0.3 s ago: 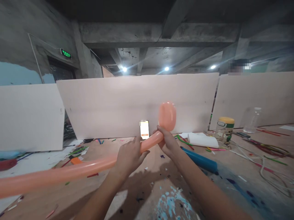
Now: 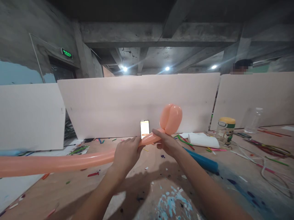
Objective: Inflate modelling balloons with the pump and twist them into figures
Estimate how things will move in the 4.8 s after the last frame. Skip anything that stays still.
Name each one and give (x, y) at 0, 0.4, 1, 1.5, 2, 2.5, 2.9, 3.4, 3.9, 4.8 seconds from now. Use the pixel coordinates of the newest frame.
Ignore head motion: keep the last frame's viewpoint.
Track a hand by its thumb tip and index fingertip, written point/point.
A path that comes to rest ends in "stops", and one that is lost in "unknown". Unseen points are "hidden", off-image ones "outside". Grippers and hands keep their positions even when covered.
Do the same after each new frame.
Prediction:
long peach modelling balloon: (147, 141) (151, 138) (148, 140) (148, 142) (148, 154) (146, 140) (144, 139) (145, 141) (146, 145) (144, 137)
left hand: (142, 145)/(140, 146) (146, 143)/(145, 153) (146, 149)/(145, 145) (143, 145)/(142, 138) (145, 158)/(147, 143) (139, 139)/(141, 132) (140, 143)/(137, 130) (141, 143)/(140, 138) (141, 140)/(139, 136) (138, 139)/(135, 131)
right hand: (154, 130)/(155, 135) (156, 138)/(155, 131) (154, 132)/(152, 129) (156, 141)/(151, 128) (161, 156)/(146, 143) (157, 145)/(149, 127) (153, 141)/(151, 127) (153, 139)/(149, 127) (152, 142)/(149, 129) (149, 138)/(147, 128)

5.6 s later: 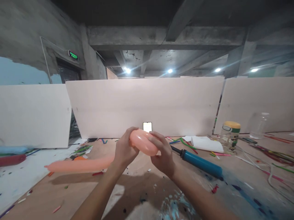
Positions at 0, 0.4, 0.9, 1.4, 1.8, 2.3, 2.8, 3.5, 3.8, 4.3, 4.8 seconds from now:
long peach modelling balloon: (143, 143) (143, 146) (148, 139) (146, 136) (150, 130) (153, 127) (154, 135) (150, 135) (151, 136) (151, 134) (149, 136)
left hand: (136, 143)/(137, 129) (137, 144)/(137, 131) (142, 142)/(141, 138) (139, 140)/(139, 141) (144, 142)/(142, 141) (150, 136)/(149, 138) (149, 142)/(147, 148) (144, 140)/(143, 143) (147, 142)/(145, 146) (149, 144)/(145, 150) (147, 143)/(143, 143)
right hand: (154, 150)/(149, 140) (151, 141)/(148, 139) (152, 141)/(150, 139) (169, 125)/(166, 125) (172, 119)/(171, 117) (154, 121)/(152, 123) (158, 124)/(157, 128) (153, 129)/(156, 132) (153, 129)/(156, 133) (156, 136)/(155, 129) (157, 130)/(156, 129)

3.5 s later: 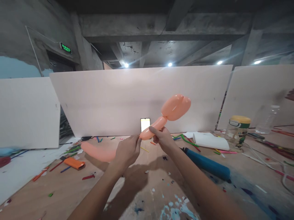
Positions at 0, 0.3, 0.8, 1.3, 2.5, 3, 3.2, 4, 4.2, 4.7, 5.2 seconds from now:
long peach modelling balloon: (147, 133) (148, 135) (148, 133) (145, 135) (143, 132) (144, 134) (144, 134) (145, 134) (144, 134) (145, 135) (156, 137)
left hand: (140, 140)/(140, 143) (143, 142)/(141, 146) (145, 145)/(140, 151) (143, 144)/(138, 144) (140, 139)/(136, 137) (141, 141)/(137, 133) (138, 141)/(138, 134) (137, 139)/(138, 140) (136, 138)/(139, 140) (142, 143)/(141, 136) (145, 148)/(142, 138)
right hand: (150, 127)/(154, 130) (150, 127)/(154, 131) (154, 136)/(152, 127) (155, 128)/(154, 127) (169, 119)/(161, 121) (151, 129)/(149, 132) (153, 126)/(153, 130) (149, 128)/(149, 133) (149, 129)/(149, 132) (159, 122)/(155, 126) (176, 118)/(174, 124)

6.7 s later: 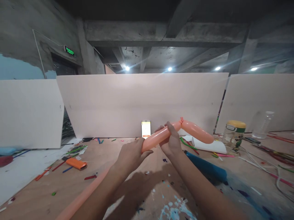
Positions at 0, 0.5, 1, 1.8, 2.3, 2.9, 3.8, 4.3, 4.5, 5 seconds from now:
long peach modelling balloon: (151, 142) (148, 136) (149, 138) (149, 138) (148, 146) (148, 146) (147, 137) (146, 139) (148, 138) (148, 138)
left hand: (151, 151)/(147, 143) (144, 143)/(142, 134) (144, 143)/(144, 145) (150, 147)/(149, 147) (146, 154)/(145, 148) (146, 153)/(145, 135) (148, 145)/(145, 142) (147, 147)/(144, 138) (147, 146)/(144, 141) (145, 144)/(141, 145)
right hand: (168, 123)/(167, 127) (158, 125)/(160, 131) (154, 128)/(158, 132) (156, 136)/(153, 131) (161, 128)/(162, 122) (159, 148)/(149, 137) (154, 138)/(150, 133) (152, 132)/(154, 135) (159, 127)/(156, 129) (159, 126)/(158, 129)

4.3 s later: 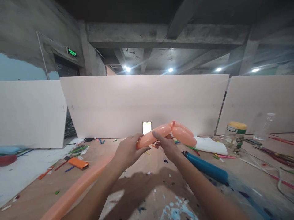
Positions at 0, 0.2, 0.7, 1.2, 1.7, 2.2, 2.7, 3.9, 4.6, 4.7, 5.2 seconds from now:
long peach modelling balloon: (147, 139) (149, 139) (150, 138) (149, 137) (150, 135) (148, 136) (147, 139) (147, 141) (148, 146) (148, 148) (146, 141)
left hand: (148, 147)/(145, 138) (148, 146)/(146, 141) (146, 144)/(143, 145) (143, 142)/(142, 139) (142, 142)/(142, 151) (145, 146)/(142, 146) (147, 147)/(144, 140) (144, 147)/(145, 143) (149, 151)/(142, 130) (150, 157)/(149, 138) (137, 132)/(141, 135)
right hand: (154, 132)/(156, 136) (160, 127)/(158, 129) (160, 127)/(159, 130) (163, 125)/(163, 129) (158, 131)/(159, 130) (158, 135)/(153, 131) (158, 132)/(156, 133) (162, 131)/(161, 129) (160, 150)/(148, 137) (161, 151)/(149, 139) (153, 150)/(151, 130)

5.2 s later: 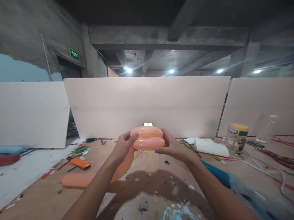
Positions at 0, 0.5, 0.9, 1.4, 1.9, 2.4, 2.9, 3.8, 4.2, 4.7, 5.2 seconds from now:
left hand: (139, 133)/(143, 135) (145, 141)/(142, 135) (142, 133)/(143, 133) (145, 146)/(143, 133) (139, 150)/(144, 143) (146, 155)/(149, 140) (144, 150)/(148, 135) (143, 143)/(139, 133) (147, 146)/(140, 131) (153, 154)/(150, 133) (147, 146)/(143, 137)
right hand: (155, 150)/(153, 131) (156, 139)/(157, 131) (158, 148)/(155, 128) (156, 145)/(157, 127) (156, 147)/(155, 136) (165, 135)/(153, 132) (161, 134)/(162, 134) (158, 141)/(157, 134) (159, 138)/(160, 135) (163, 136)/(164, 132) (156, 138)/(161, 130)

